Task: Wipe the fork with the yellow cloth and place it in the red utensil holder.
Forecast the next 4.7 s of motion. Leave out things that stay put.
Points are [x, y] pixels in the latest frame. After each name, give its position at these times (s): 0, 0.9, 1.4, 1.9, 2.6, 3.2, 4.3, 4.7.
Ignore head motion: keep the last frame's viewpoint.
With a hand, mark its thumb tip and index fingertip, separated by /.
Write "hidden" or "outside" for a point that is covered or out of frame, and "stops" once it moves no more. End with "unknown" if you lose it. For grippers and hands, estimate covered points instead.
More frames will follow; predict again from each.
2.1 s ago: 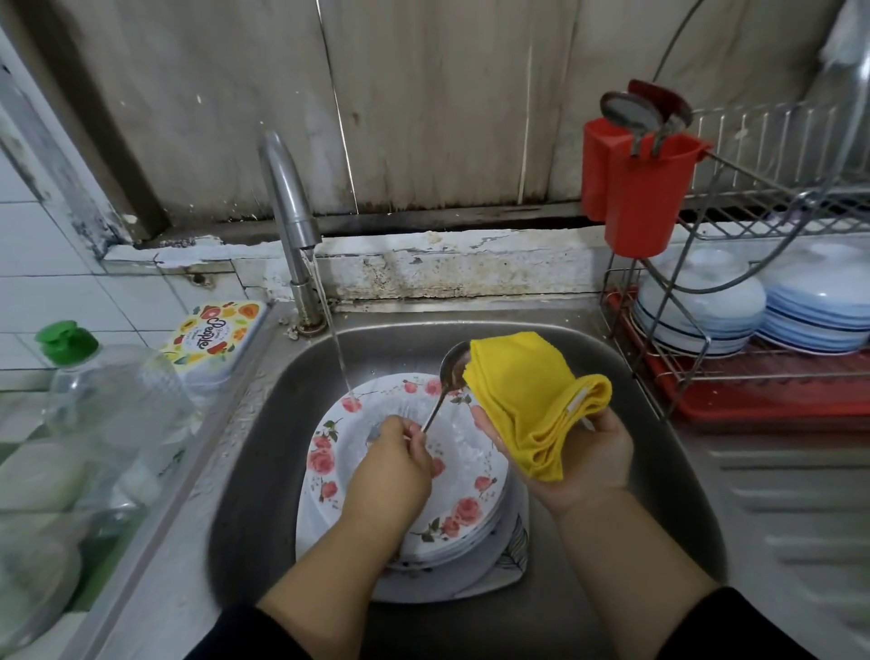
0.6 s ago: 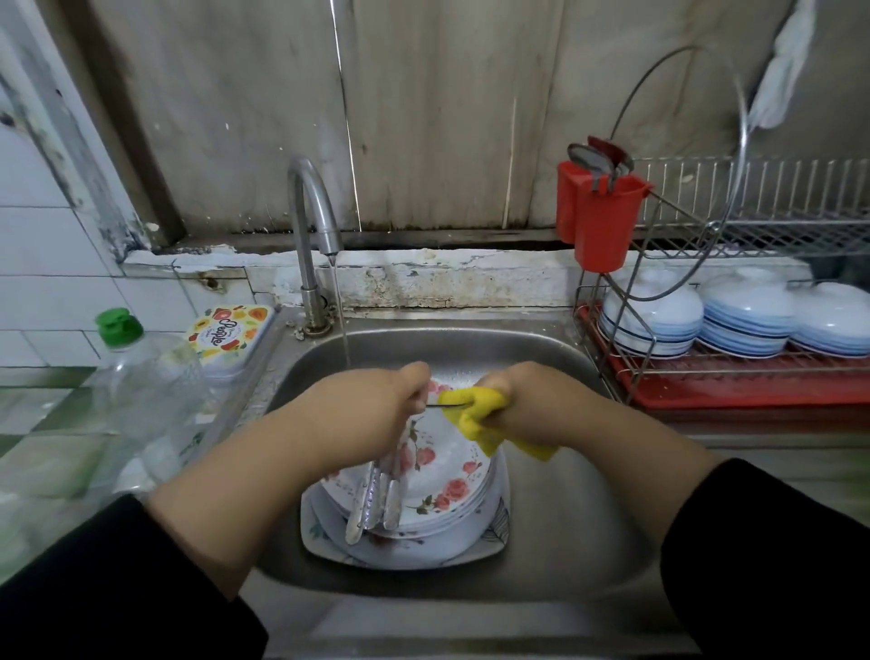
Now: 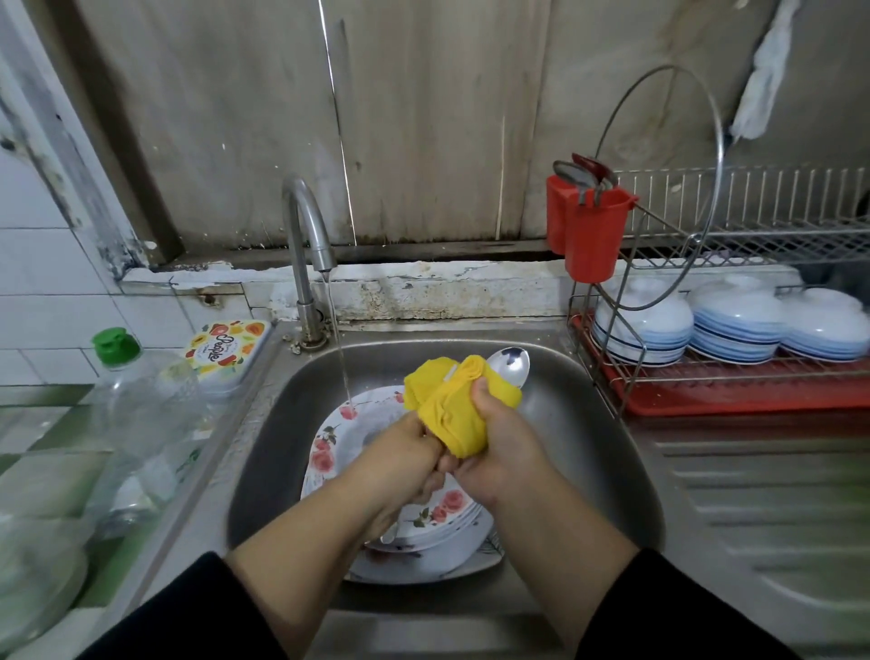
yellow cloth: [459, 400] [427, 409] [397, 416] [411, 353] [540, 215] [493, 194] [474, 322] [461, 381]
metal spoon: [492, 377] [487, 385] [490, 386] [553, 320] [736, 131] [644, 132] [620, 181] [620, 181]
left hand: [443, 442]/[450, 446] [440, 398]/[441, 410] [396, 411]/[404, 425] [408, 344]/[417, 347] [535, 189]/[544, 196] [490, 176]/[491, 188] [465, 298]/[470, 311] [409, 342]/[443, 372]
right hand: [469, 375]/[443, 395] [453, 369]/[419, 395] [510, 373]/[496, 381] [593, 315]/[593, 302] [809, 89]/[791, 29] [644, 113]/[630, 109] [497, 311]/[479, 307] [477, 358]/[449, 360]

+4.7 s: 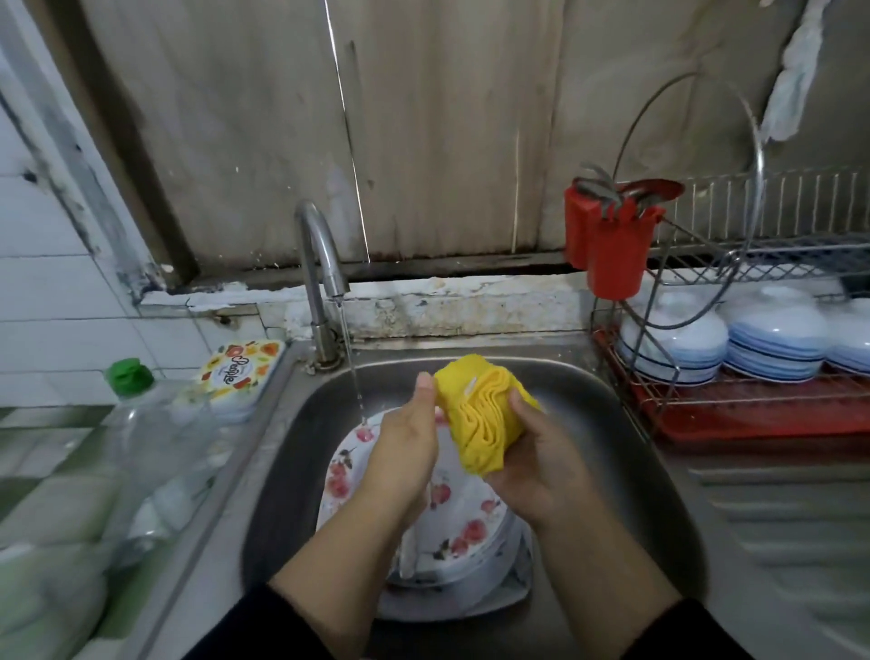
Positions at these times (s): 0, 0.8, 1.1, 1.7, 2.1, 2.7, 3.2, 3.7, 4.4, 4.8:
yellow cloth: [480, 408] [488, 445] [494, 445] [493, 439] [494, 428] [476, 440] [473, 441] [461, 456] [452, 456] [429, 474]
metal fork: hidden [387, 494] [389, 487] [406, 452] [431, 404] [445, 475] [496, 422] [494, 424] [498, 425] [493, 437]
left hand: [425, 370]/[461, 400] [372, 501]/[366, 502] [365, 501]/[369, 501] [392, 467]/[397, 458] [426, 430]/[432, 425] [457, 479]/[460, 483] [467, 477]/[474, 475] [444, 473]/[454, 505] [447, 461]/[444, 454] [419, 477]/[430, 471]
right hand: [496, 385]/[467, 385] [506, 408]/[493, 422] [506, 419]/[503, 435] [526, 407]/[483, 398] [527, 407]/[501, 393] [485, 414]/[473, 414] [480, 420]/[461, 444] [471, 430]/[449, 441] [495, 414]/[470, 427] [501, 422]/[486, 434]

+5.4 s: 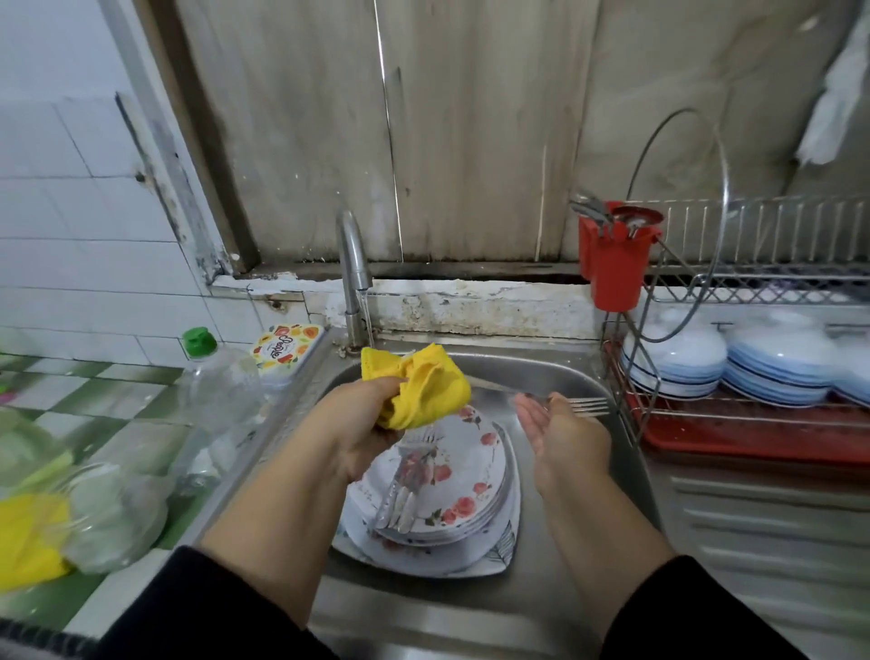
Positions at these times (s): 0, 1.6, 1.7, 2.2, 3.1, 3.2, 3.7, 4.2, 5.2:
yellow cloth: [421, 385] [504, 173] [501, 176] [507, 179] [461, 334] [456, 367] [479, 420] [469, 432] [442, 432]
metal fork: [527, 396] hidden [616, 160] [593, 186] stops
metal fork: hidden hidden hidden hidden hidden hidden [399, 467] [397, 455] [465, 404]
left hand: [408, 385]/[411, 382] [499, 162]/[499, 156] [494, 167]/[491, 165] [502, 169]/[498, 165] [447, 326]/[459, 308] [443, 360]/[457, 350] [395, 427]/[399, 418] [389, 468]/[384, 478] [433, 456]/[426, 474]

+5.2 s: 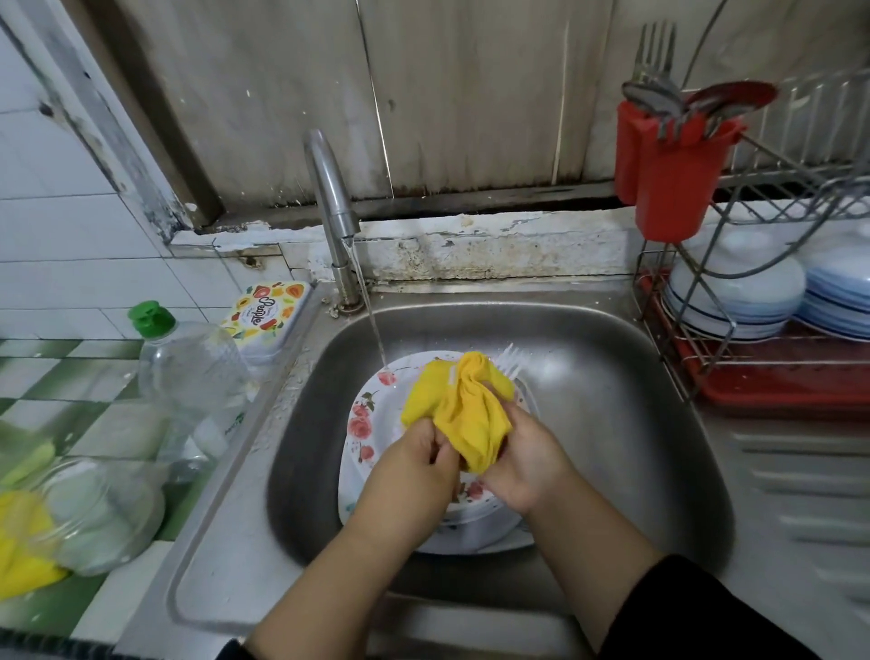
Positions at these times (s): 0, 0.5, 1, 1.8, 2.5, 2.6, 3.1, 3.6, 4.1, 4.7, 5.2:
yellow cloth: [462, 406] [493, 391] [488, 384] [452, 398] [416, 384] [423, 375] [483, 196] [592, 21] [560, 31] [569, 31] [531, 179]
metal fork: [492, 374] [473, 438] [507, 384] [503, 359] [549, 341] [556, 334] [641, 125] outside outside [669, 69] [669, 69]
left hand: [454, 435]/[449, 459] [464, 428]/[462, 454] [445, 416]/[448, 446] [450, 384]/[439, 377] [412, 367]/[413, 369] [421, 359]/[423, 363] [481, 176]/[482, 179] outside outside outside [504, 142]/[503, 127]
right hand: [469, 375]/[438, 380] [500, 368]/[477, 372] [503, 358]/[473, 363] [506, 341]/[464, 363] [573, 329]/[558, 331] [571, 327]/[559, 326] [662, 119]/[695, 83] outside outside [735, 1]/outside [559, 147]/[588, 115]

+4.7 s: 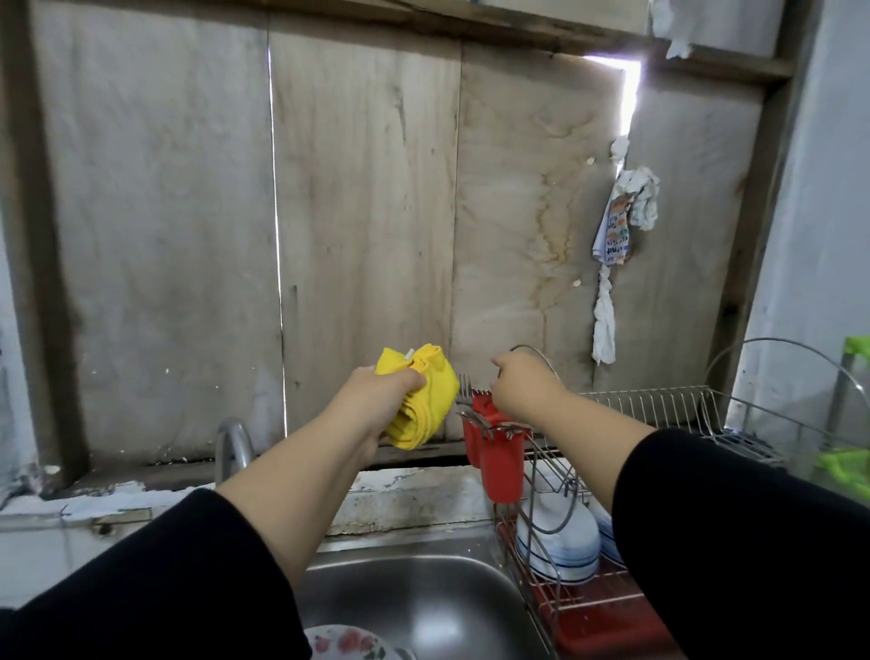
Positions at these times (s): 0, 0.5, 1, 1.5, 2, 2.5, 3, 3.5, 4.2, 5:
yellow cloth: [421, 395] [404, 480] [387, 656] outside [423, 654] outside outside outside outside outside
metal fork: hidden hidden hidden outside outside outside outside outside [390, 658] outside
left hand: [423, 373]/[421, 375] [386, 458]/[385, 446] [369, 638]/outside outside outside outside outside outside outside outside
right hand: [503, 380]/[496, 370] [420, 463]/[437, 437] [399, 620]/[363, 630] [421, 629]/[388, 624] [462, 631]/[420, 610] [408, 625]/[348, 634] [418, 634]/[402, 639] [401, 641]/[369, 656] outside outside

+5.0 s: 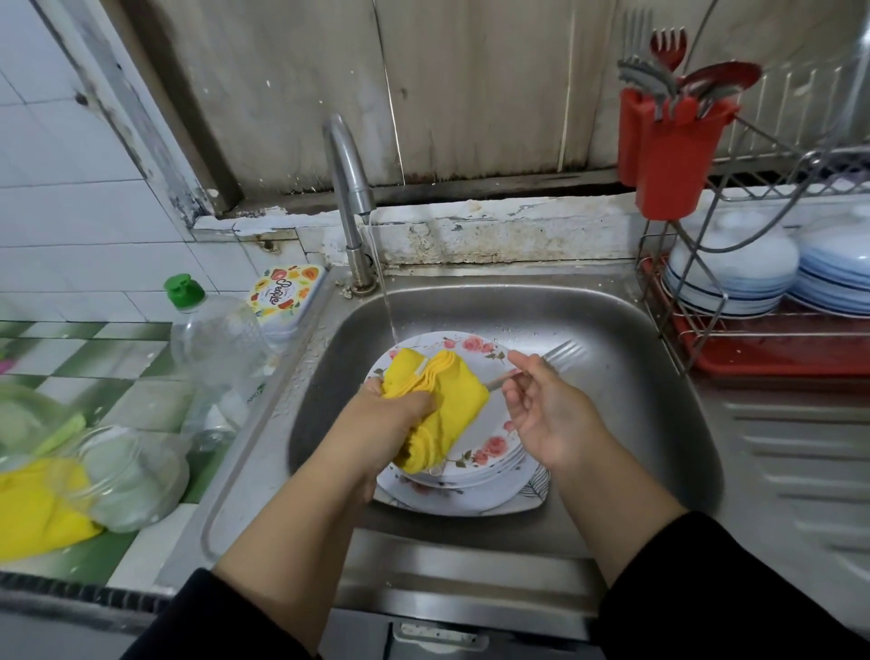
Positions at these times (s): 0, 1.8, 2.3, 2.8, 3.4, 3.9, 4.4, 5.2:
yellow cloth: [436, 403] [531, 31] [527, 32] [537, 43] [496, 193] [505, 340] [534, 337] [492, 376]
metal fork: [517, 373] outside [695, 37] [679, 51] stops
metal fork: [444, 389] [444, 389] [444, 389] [444, 389] [444, 389] [444, 389] [448, 409] [464, 389]
left hand: [435, 393]/[423, 378] [540, 5]/outside outside [549, 6]/[535, 13] [473, 138]/[478, 154] [444, 301]/[475, 336] [446, 414]/[426, 407] [480, 407]/[479, 413]
right hand: [516, 354]/[506, 356] outside [682, 0]/[693, 12] outside [506, 149]/[558, 131] [530, 306]/[488, 311] [572, 324]/[534, 311] [501, 347]/[472, 357]

